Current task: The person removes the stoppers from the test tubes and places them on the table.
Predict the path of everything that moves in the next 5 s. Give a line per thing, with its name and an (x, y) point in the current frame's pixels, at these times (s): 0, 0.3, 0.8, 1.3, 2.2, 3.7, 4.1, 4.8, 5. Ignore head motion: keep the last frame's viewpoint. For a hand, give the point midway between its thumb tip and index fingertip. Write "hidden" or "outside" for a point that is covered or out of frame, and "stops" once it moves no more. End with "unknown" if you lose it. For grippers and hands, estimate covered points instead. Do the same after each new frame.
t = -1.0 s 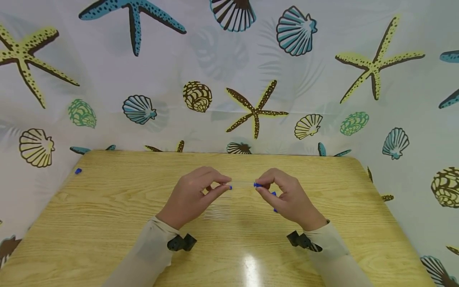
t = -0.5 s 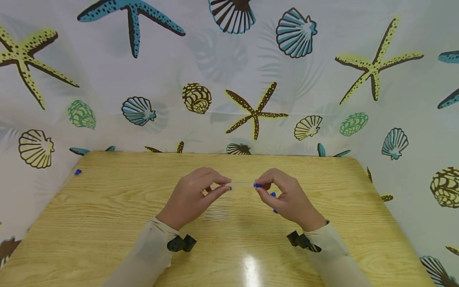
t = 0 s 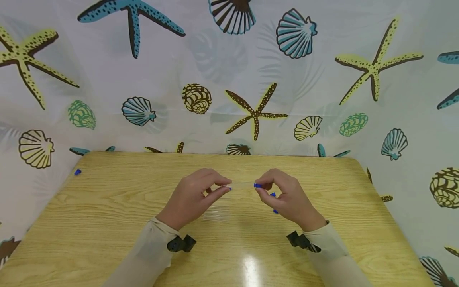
clear test tube: (238, 185) (238, 185) (235, 184) (220, 193) (217, 199) stops
blue stopper: (257, 186) (258, 185) (258, 185) (266, 184) (275, 186) hidden (280, 197) stops
blue stopper: hidden hidden hidden (271, 201) (271, 201) (271, 201) (261, 202) (251, 209) (251, 209)
left hand: (219, 183) (219, 183) (216, 181) (205, 190) (200, 194) (198, 195) (198, 194) (197, 178) (199, 179)
right hand: (242, 184) (243, 184) (242, 183) (250, 182) (259, 184) (263, 192) (266, 192) (258, 187) (246, 195)

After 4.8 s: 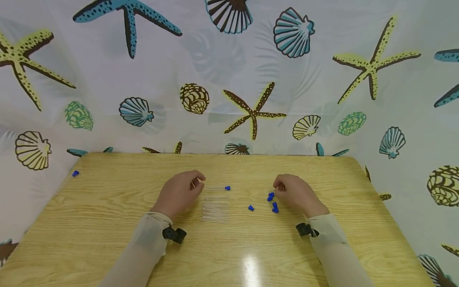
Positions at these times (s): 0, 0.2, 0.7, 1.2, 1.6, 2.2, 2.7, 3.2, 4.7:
blue stopper: (251, 208) (251, 208) (251, 212) (273, 194) (277, 199) (278, 200) (278, 200) (278, 200) hidden
clear test tube: (214, 188) (214, 188) (214, 188) (214, 188) (214, 188) (214, 188) (214, 188) (214, 188) (238, 182)
blue stopper: (227, 188) (227, 188) (227, 188) (227, 188) (227, 188) (227, 188) (227, 188) (227, 188) (256, 183)
left hand: (196, 179) (198, 179) (198, 184) (197, 183) (197, 184) (195, 179) (196, 182) (198, 183) (217, 180)
right hand: (257, 186) (245, 194) (237, 207) (257, 191) (260, 194) (261, 182) (256, 183) (255, 183) (241, 181)

